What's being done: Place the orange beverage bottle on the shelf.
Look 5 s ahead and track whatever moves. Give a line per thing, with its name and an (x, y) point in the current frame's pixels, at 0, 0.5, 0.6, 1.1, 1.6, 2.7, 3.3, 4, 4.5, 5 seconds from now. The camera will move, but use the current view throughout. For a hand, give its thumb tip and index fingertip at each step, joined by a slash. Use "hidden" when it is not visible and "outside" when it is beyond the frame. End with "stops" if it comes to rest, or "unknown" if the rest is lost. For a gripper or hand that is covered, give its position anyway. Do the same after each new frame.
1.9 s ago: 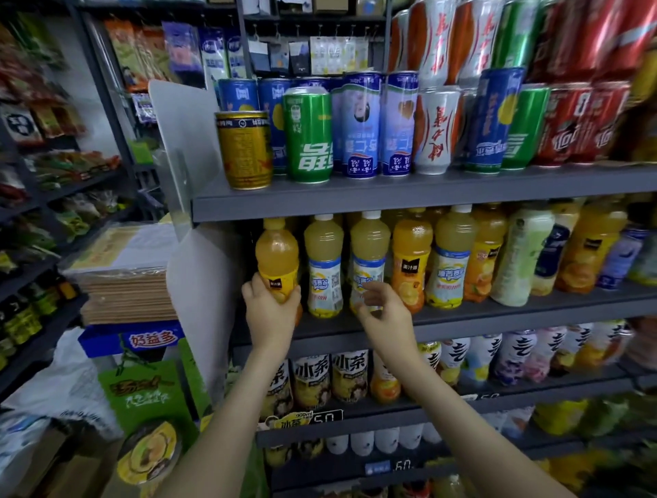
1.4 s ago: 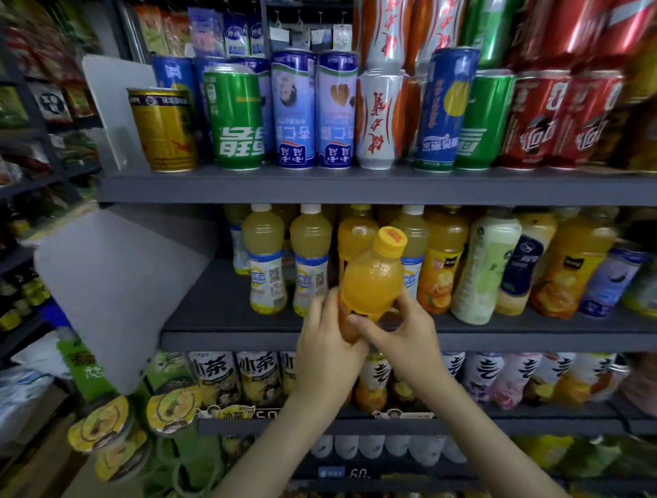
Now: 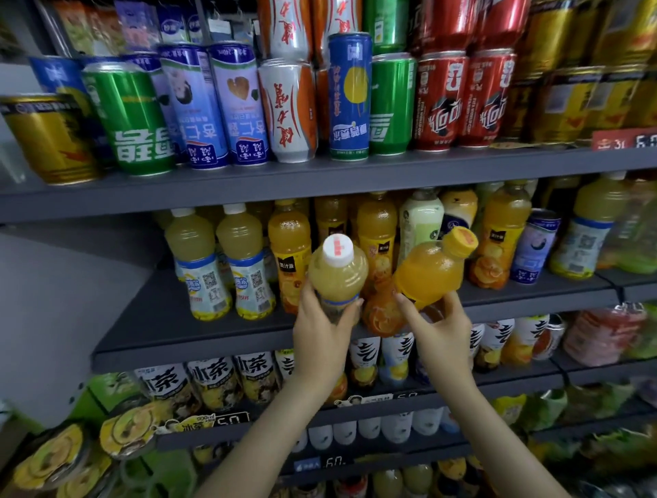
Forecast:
orange juice bottle: (421, 281) (332, 255) (335, 252) (333, 246) stops
orange juice bottle: (292, 255) (292, 255) (292, 255) (292, 255) (292, 255) (291, 252) (432, 253) (507, 260) (427, 249) (413, 244)
white-capped lemon drink bottle: (337, 279) (229, 292) (228, 295) (150, 300) (149, 272) stops
pale green milk tea bottle: (420, 226) (420, 226) (420, 226) (420, 226) (420, 226) (420, 226) (420, 226) (449, 235) (402, 275) (385, 292)
left hand: (359, 300)/(318, 271) (261, 313)/(232, 288) (255, 318)/(226, 288) (173, 309)/(146, 297) (165, 285)/(147, 268) (311, 263)/(283, 259) (431, 291)/(399, 260) (433, 256)/(395, 241) (388, 305)/(362, 274) (376, 314)/(361, 289)
right hand: (398, 294)/(410, 290) (322, 257)/(343, 238) (325, 255)/(348, 238) (240, 298)/(261, 268) (232, 306)/(252, 278) (406, 282)/(413, 257) (412, 283)/(436, 253) (484, 270)/(500, 255) (412, 256)/(424, 235) (402, 269)/(425, 246)

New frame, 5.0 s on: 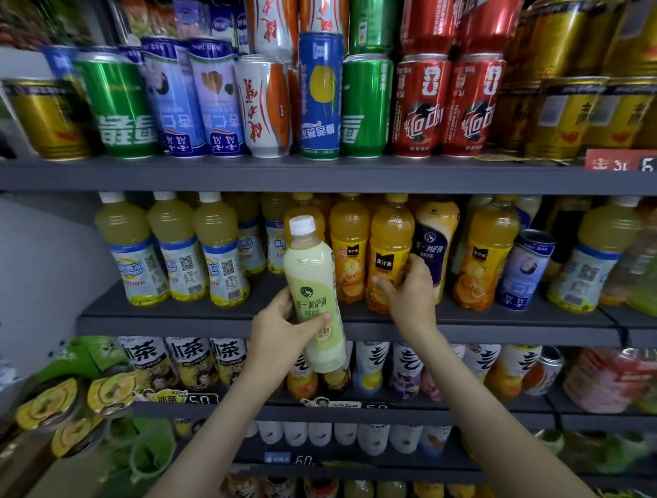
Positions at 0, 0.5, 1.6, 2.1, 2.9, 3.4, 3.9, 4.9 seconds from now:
orange juice bottle: (486, 254) (486, 254) (486, 254) (487, 250) (461, 267) (453, 280) (270, 281) (292, 290)
pale green milk tea bottle: (314, 294) (295, 307) (555, 324) (621, 297) (488, 251) (498, 243) stops
left hand: (328, 317)/(314, 290) (308, 329)/(295, 300) (499, 290)/(481, 270) (509, 268)/(473, 253) (481, 289)/(458, 264) (475, 300)/(450, 278) (298, 292)/(258, 270) (307, 305)/(284, 274)
right hand: (374, 277)/(403, 256) (345, 286)/(382, 257) (545, 323)/(551, 305) (610, 312)/(618, 287) (485, 251)/(510, 232) (477, 277)/(489, 258) (329, 297)/(340, 271) (356, 276)/(380, 264)

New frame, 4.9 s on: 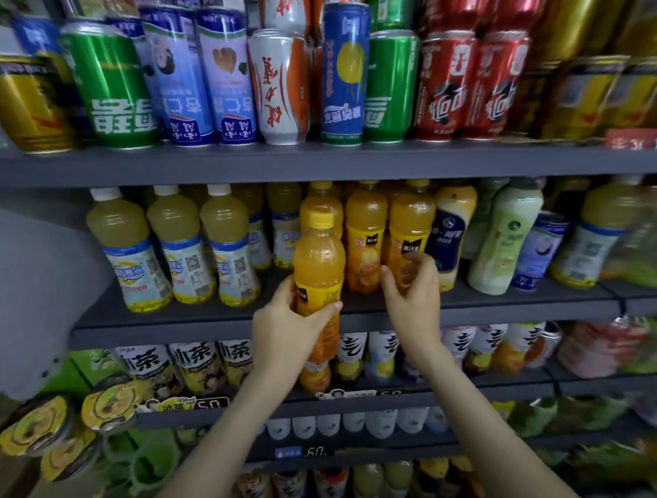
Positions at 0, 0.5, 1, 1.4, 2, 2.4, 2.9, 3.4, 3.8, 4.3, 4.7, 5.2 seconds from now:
orange juice bottle: (319, 285) (527, 271) (567, 286) (538, 268) (452, 238) stops
white-capped lemon drink bottle: (595, 234) (595, 234) (595, 234) (595, 234) (595, 234) (595, 234) (595, 234) (594, 226) (637, 254) (586, 279) (568, 292) (452, 328)
yellow and navy milk tea bottle: (450, 235) (450, 235) (445, 224) (455, 249) (438, 269) (566, 280) outside outside outside (597, 233) stops
left hand: (339, 300)/(308, 269) (512, 290)/(473, 248) (464, 251)/(421, 236) (479, 287)/(443, 266) (468, 310)/(414, 268) (575, 319)/(527, 277) outside/(637, 261) (617, 240)/(571, 228) (655, 275)/(633, 253) (600, 299)/(578, 270) (578, 309)/(564, 282) (451, 359)/(420, 316)
right hand: (382, 266)/(404, 252) (510, 280)/(524, 263) (550, 291)/(558, 281) (523, 279)/(531, 255) (447, 245)/(458, 222) (587, 306)/(573, 274) outside outside outside (598, 235)/(600, 217) (582, 282)/(581, 255) (450, 357)/(449, 328)

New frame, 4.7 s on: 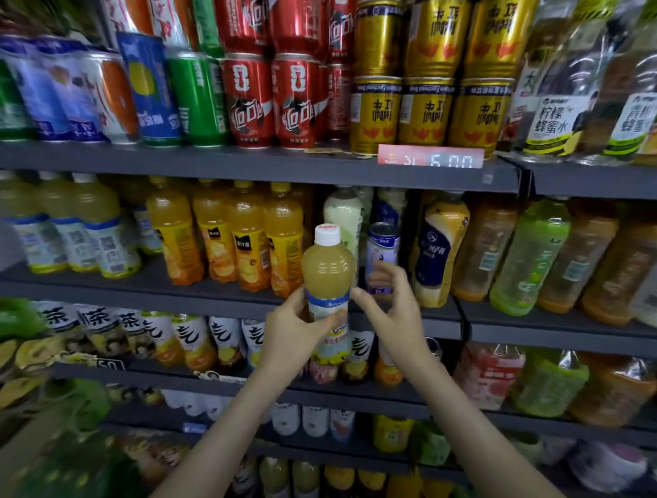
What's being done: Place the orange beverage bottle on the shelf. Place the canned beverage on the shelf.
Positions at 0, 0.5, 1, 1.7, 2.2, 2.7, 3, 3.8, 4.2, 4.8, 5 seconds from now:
white-capped lemon drink bottle: (330, 295) (214, 312) (125, 240) (139, 227) stops
pale green milk tea bottle: (344, 216) (344, 216) (344, 216) (344, 216) (344, 216) (344, 216) (346, 239) (343, 244) (343, 244) hidden hidden
lavender-blue almond drink can: (382, 257) (382, 257) (382, 257) (382, 257) (382, 257) (382, 257) (380, 257) (246, 235) (38, 172) outside outside
left hand: (344, 313)/(331, 286) (212, 340)/(201, 300) (81, 262)/(75, 244) (109, 263)/(93, 240) (180, 282)/(182, 263) (346, 280)/(325, 249) (359, 272)/(331, 249) (239, 269)/(244, 235) (55, 214)/(42, 170) outside outside
right hand: (353, 288)/(368, 264) (198, 336)/(207, 311) (109, 253)/(130, 241) (131, 245)/(155, 224) (184, 273)/(187, 262) (374, 289)/(407, 269) (363, 277)/(389, 257) (222, 258)/(241, 230) (19, 199)/(37, 160) outside outside

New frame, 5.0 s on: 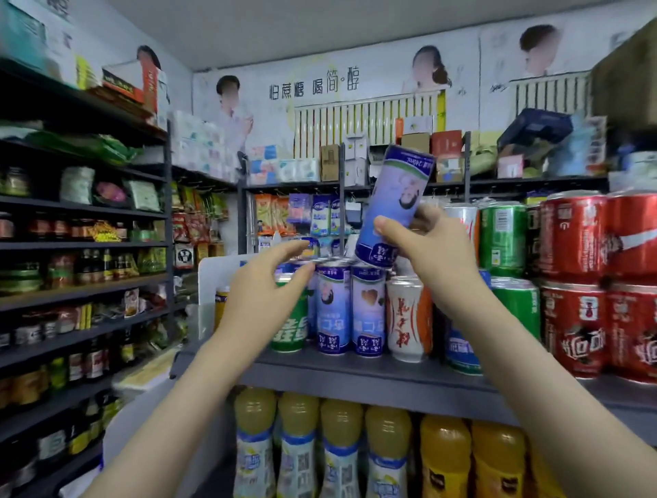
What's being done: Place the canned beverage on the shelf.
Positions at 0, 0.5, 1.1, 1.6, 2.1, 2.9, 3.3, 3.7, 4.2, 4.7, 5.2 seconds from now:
lavender-blue almond drink can: (394, 207) (368, 220) (366, 222) (367, 222) (348, 211) (354, 209) (343, 216) (347, 213) (316, 279) (287, 307) (291, 306)
green Sprite can: (291, 313) (291, 313) (291, 313) (291, 313) (291, 313) (291, 313) (291, 313) (288, 314) (225, 285) (190, 287) (228, 305)
left hand: (312, 263)/(314, 237) (340, 259)/(336, 242) (360, 266)/(354, 255) (358, 263)/(350, 258) (317, 198)/(329, 215) (298, 189)/(318, 206) (314, 273)/(301, 248) (308, 291)/(287, 268) (246, 264)/(196, 239) (207, 265)/(182, 245) (246, 285)/(236, 265)
right hand: (376, 222)/(384, 210) (357, 226)/(362, 223) (355, 226)/(363, 222) (355, 226)/(363, 223) (349, 234)/(353, 205) (336, 228)/(354, 205) (320, 220)/(337, 214) (322, 221)/(341, 207) (285, 285)/(310, 276) (267, 308)/(301, 293) (279, 298)/(295, 285)

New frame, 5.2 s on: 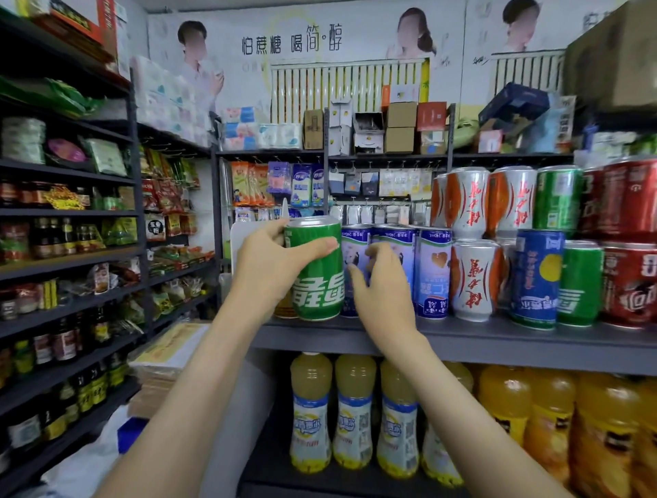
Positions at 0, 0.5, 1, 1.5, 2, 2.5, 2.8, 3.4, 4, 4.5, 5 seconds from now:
green Sprite can: (315, 268) (564, 275) outside outside (600, 199) (590, 200) (585, 199) stops
blue can with yellow circle: (536, 278) (536, 278) (536, 278) (544, 281) (522, 258) (527, 259) (526, 254) (528, 248) (533, 248) (520, 252) (390, 266)
left hand: (334, 246)/(317, 226) (585, 251)/(551, 219) (592, 238)/(578, 198) (587, 255)/(559, 225) (566, 225)/(509, 190) (564, 228)/(511, 196) (561, 223)/(529, 197) (570, 214)/(526, 189) (578, 215)/(526, 186) (550, 221)/(523, 198) (328, 222)/(324, 196)
right hand: (352, 262)/(364, 248) (524, 289)/(534, 245) outside (642, 184)/outside (570, 203)/(592, 180) (563, 203)/(625, 149) (561, 202)/(596, 138) (560, 199)/(590, 152) (567, 196)/(591, 147) (547, 242)/(543, 204) (388, 268)/(392, 247)

